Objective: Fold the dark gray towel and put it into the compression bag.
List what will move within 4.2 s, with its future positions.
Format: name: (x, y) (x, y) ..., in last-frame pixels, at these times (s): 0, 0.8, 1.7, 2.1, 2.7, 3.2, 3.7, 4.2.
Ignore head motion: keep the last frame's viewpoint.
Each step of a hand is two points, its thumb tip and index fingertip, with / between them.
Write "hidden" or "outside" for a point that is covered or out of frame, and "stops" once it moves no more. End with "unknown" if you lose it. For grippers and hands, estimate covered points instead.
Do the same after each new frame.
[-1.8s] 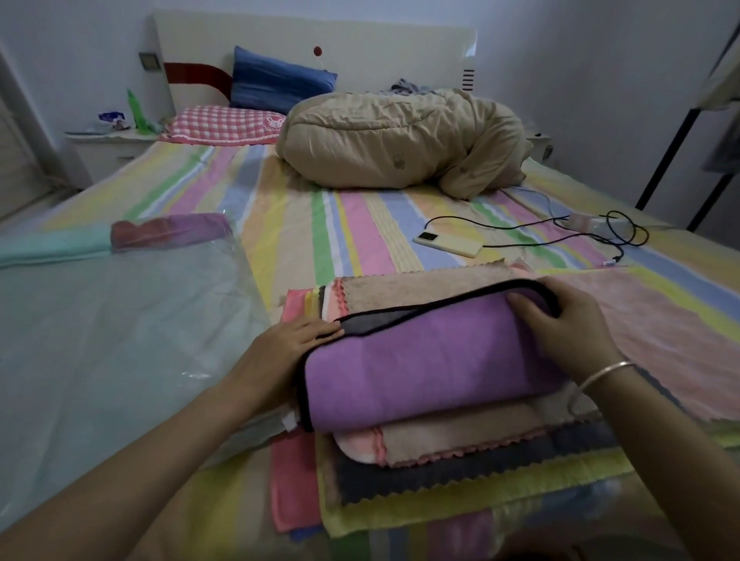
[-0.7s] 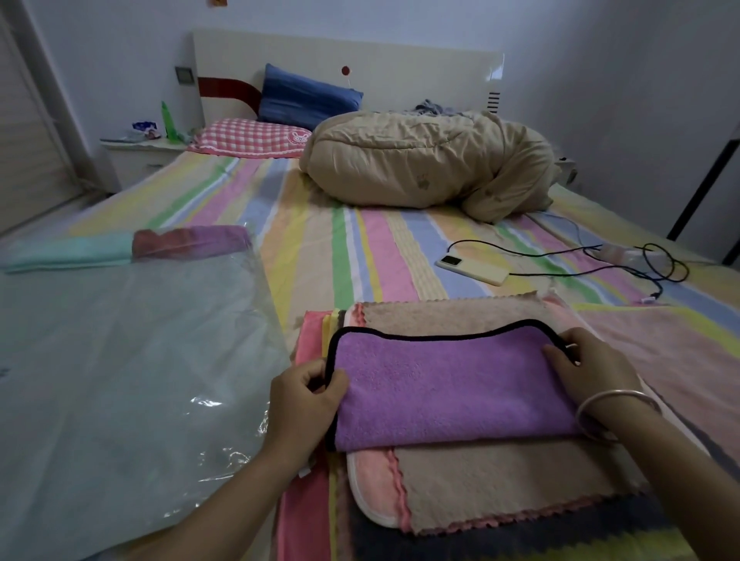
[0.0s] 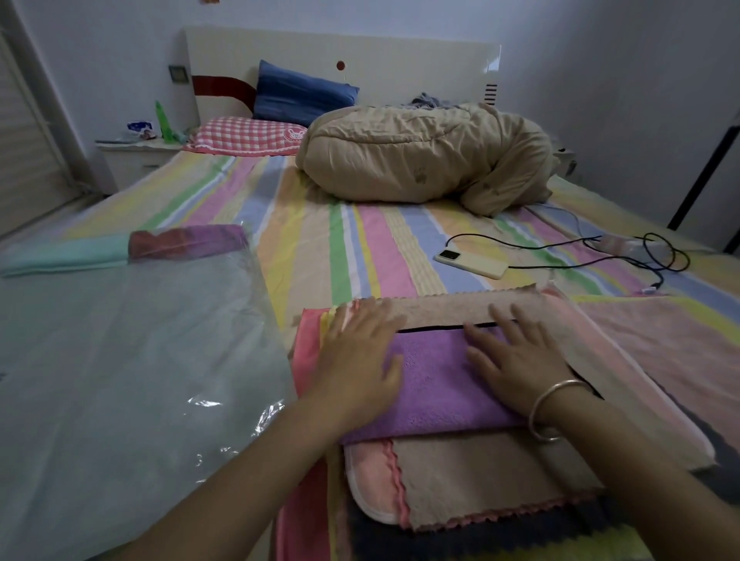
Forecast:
purple and dark gray towel with black trim: (445, 382) (447, 378) (393, 383) (436, 388) (405, 368) (417, 382) (407, 371) (409, 360)
left hand: (403, 350)/(405, 303) (451, 410)/(463, 362) (349, 358)/(334, 336) (408, 384)/(402, 329) (300, 375)/(322, 362) (203, 469)/(211, 446) (181, 512)/(207, 461) (260, 452)/(266, 429)
right hand: (468, 342)/(467, 314) (529, 335)/(530, 333) (422, 354)/(451, 343) (453, 379)/(452, 309) (361, 404)/(418, 377) (418, 385)/(418, 395) (418, 384)/(416, 367) (395, 390)/(424, 375)

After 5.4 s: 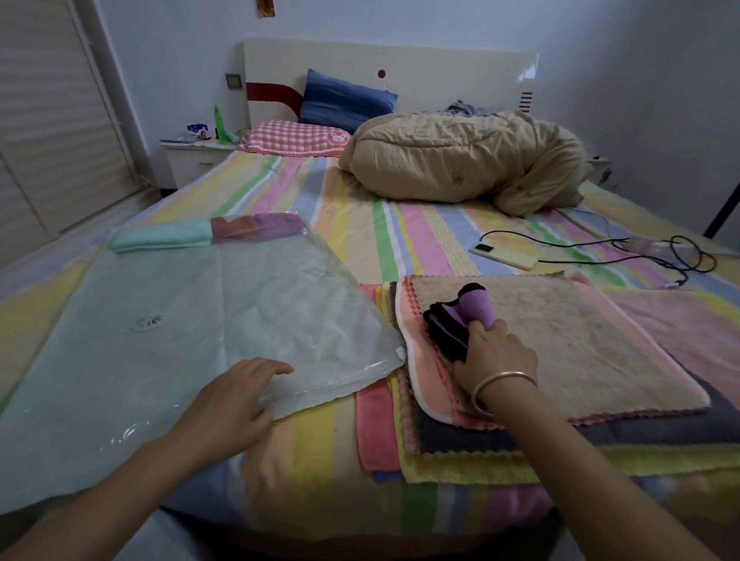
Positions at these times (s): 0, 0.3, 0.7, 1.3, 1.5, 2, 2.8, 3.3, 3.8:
purple and dark gray towel with black trim: (460, 322) (468, 280) (266, 366) (270, 375) (280, 389) (187, 290) (188, 295) (173, 286) (164, 269)
clear plastic compression bag: (214, 330) (219, 326) (214, 320) (207, 317) (230, 317) (228, 299) (204, 287) (208, 289) (220, 296)
left hand: (266, 406)/(293, 372) (242, 405)/(243, 393) (213, 371)/(209, 386) (226, 325)/(228, 328) (248, 289)/(255, 293) (44, 271)/(47, 279) (75, 273)/(98, 288) (83, 278)/(86, 300) (94, 291)/(99, 300)
right hand: (459, 354)/(474, 334) (463, 312)/(467, 292) (283, 402)/(265, 374) (264, 391)/(259, 376) (260, 362)/(260, 351) (136, 294)/(150, 278) (169, 279)/(173, 270) (113, 311)/(121, 286) (109, 288)/(116, 267)

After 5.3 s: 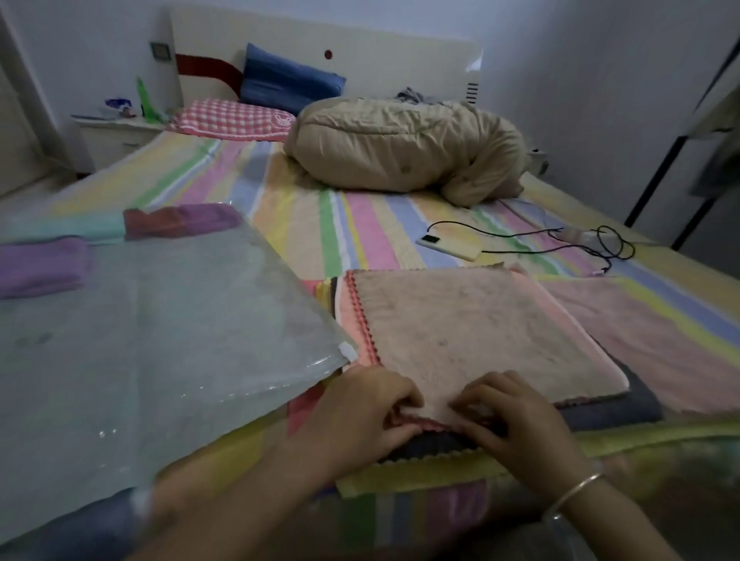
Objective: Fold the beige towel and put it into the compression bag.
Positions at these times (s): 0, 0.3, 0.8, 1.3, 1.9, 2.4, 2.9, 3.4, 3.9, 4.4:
beige towel: (468, 335) (484, 332) (474, 319) (494, 305) (482, 362) (462, 355) (473, 355) stops
left hand: (430, 426)/(424, 402) (421, 404)/(422, 399) (396, 333)/(403, 346) (375, 285)/(387, 294) (362, 307)/(364, 314) (353, 311)/(347, 310) (465, 360)/(453, 331) (356, 382)/(366, 371) (383, 368)/(364, 358) (390, 361)/(381, 348)
right hand: (452, 416)/(456, 408) (457, 408)/(458, 411) (533, 381)/(517, 359) (602, 327)/(600, 318) (555, 321)/(550, 319) (517, 315)/(537, 324) (541, 324)/(551, 341) (542, 336)/(550, 348) stops

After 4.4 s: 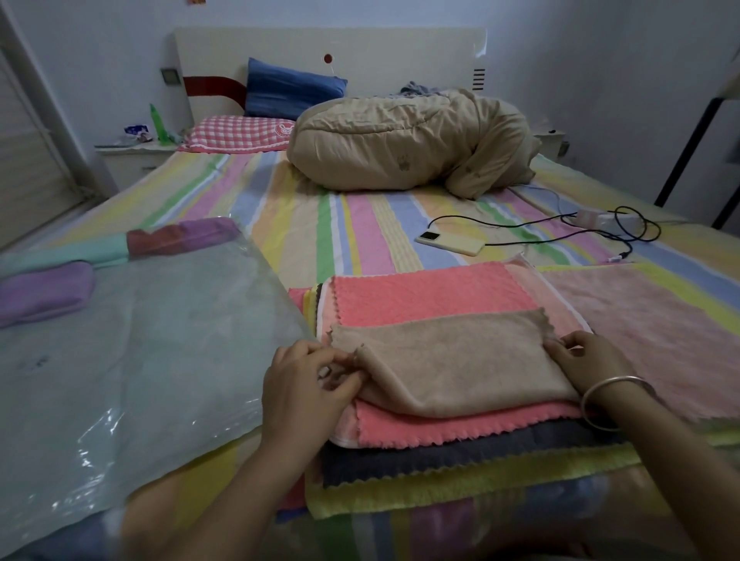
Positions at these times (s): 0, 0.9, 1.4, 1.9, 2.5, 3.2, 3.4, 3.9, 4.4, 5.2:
beige towel: (451, 364) (444, 362) (392, 383) (399, 380) (390, 344) (404, 351) (406, 349) (262, 384) (194, 413) (139, 455)
left hand: (364, 371)/(355, 358) (433, 423)/(441, 378) (353, 363)/(335, 325) (341, 345)/(319, 290) (316, 373)/(339, 357) (203, 432)/(216, 413) (214, 435)/(214, 418) (118, 482)/(129, 443) (71, 488)/(96, 474) (55, 421)/(65, 423)
right hand: (543, 338)/(554, 347) (454, 273)/(460, 279) (427, 332)/(428, 326) (421, 357)/(444, 327) (365, 373)/(387, 343) (385, 370)/(405, 360) (399, 352)/(414, 367) (255, 382)/(261, 410) (187, 410)/(183, 428) (140, 489)/(169, 478)

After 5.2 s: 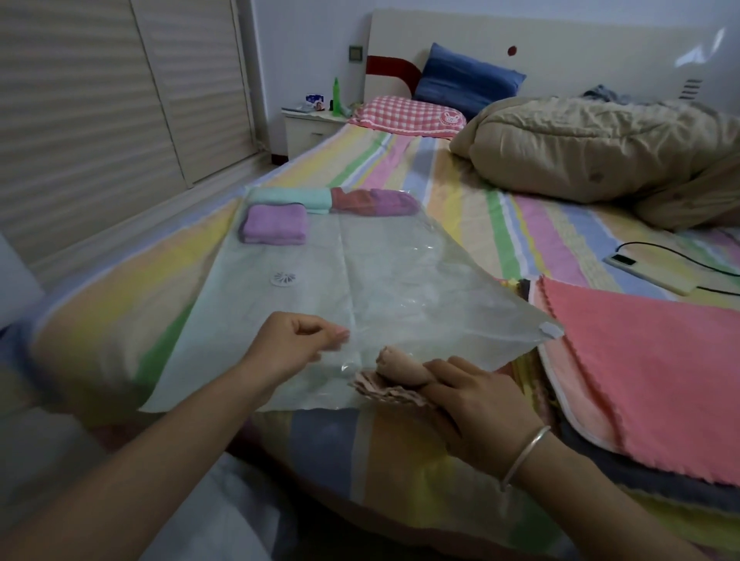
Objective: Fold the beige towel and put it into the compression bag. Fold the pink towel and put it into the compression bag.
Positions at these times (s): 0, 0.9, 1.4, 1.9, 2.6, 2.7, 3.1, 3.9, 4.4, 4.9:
beige towel: (393, 378) (334, 226) (335, 236) (335, 227) (334, 218) (335, 216) (336, 224) stops
coral pink towel with scalloped edges: (659, 370) hidden hidden hidden hidden hidden hidden (657, 381) (631, 365) (630, 372)
clear plastic compression bag: (345, 295) (348, 279) stops
left hand: (344, 329)/(346, 333) (266, 214)/(271, 210) (274, 236)/(275, 227) (272, 241)/(274, 225) (271, 239)/(272, 223) (272, 239)/(272, 224) (318, 224)/(323, 214) (678, 466)/(658, 430) (648, 416)/(642, 424) (668, 433)/(649, 427)
right hand: (418, 407)/(419, 407) (324, 210)/(328, 213) (346, 223)/(359, 219) (304, 232)/(312, 213) (302, 225)/(315, 224) (299, 225)/(311, 221) (309, 274)/(317, 245) (698, 464)/(696, 447) outside outside

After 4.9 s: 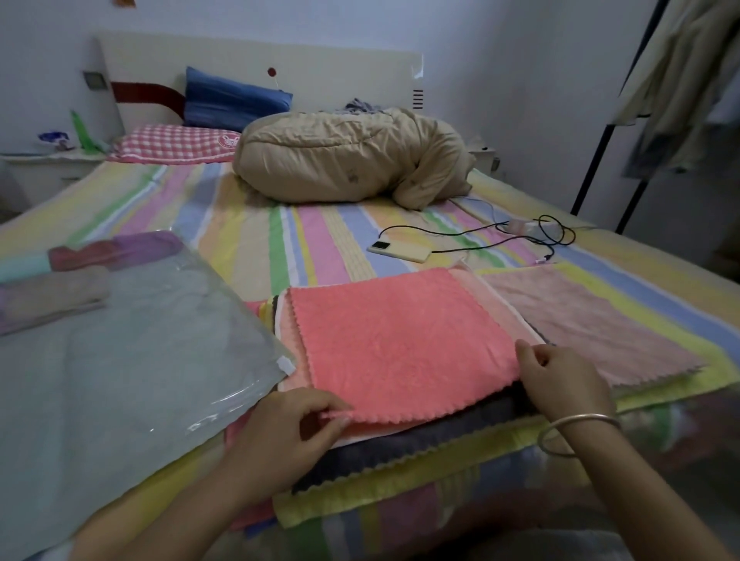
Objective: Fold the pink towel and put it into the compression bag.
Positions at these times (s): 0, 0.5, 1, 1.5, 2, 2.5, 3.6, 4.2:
coral pink towel with scalloped edges: (399, 341) (369, 336) (371, 348) (369, 345) (369, 342) (350, 331) (362, 358) (364, 353)
left hand: (352, 414)/(355, 409) (307, 338)/(316, 341) (333, 323)/(313, 302) (301, 317)/(305, 290) (352, 308)/(366, 317) (332, 384)/(357, 365) (325, 311)/(314, 313) (361, 350)/(364, 319)
right hand: (524, 343)/(523, 374) (355, 422)/(341, 398) (351, 438)/(337, 422) (359, 426)/(344, 423) (365, 402)/(340, 396) (362, 415)/(359, 365) (374, 307)/(391, 313) (382, 345)/(366, 341)

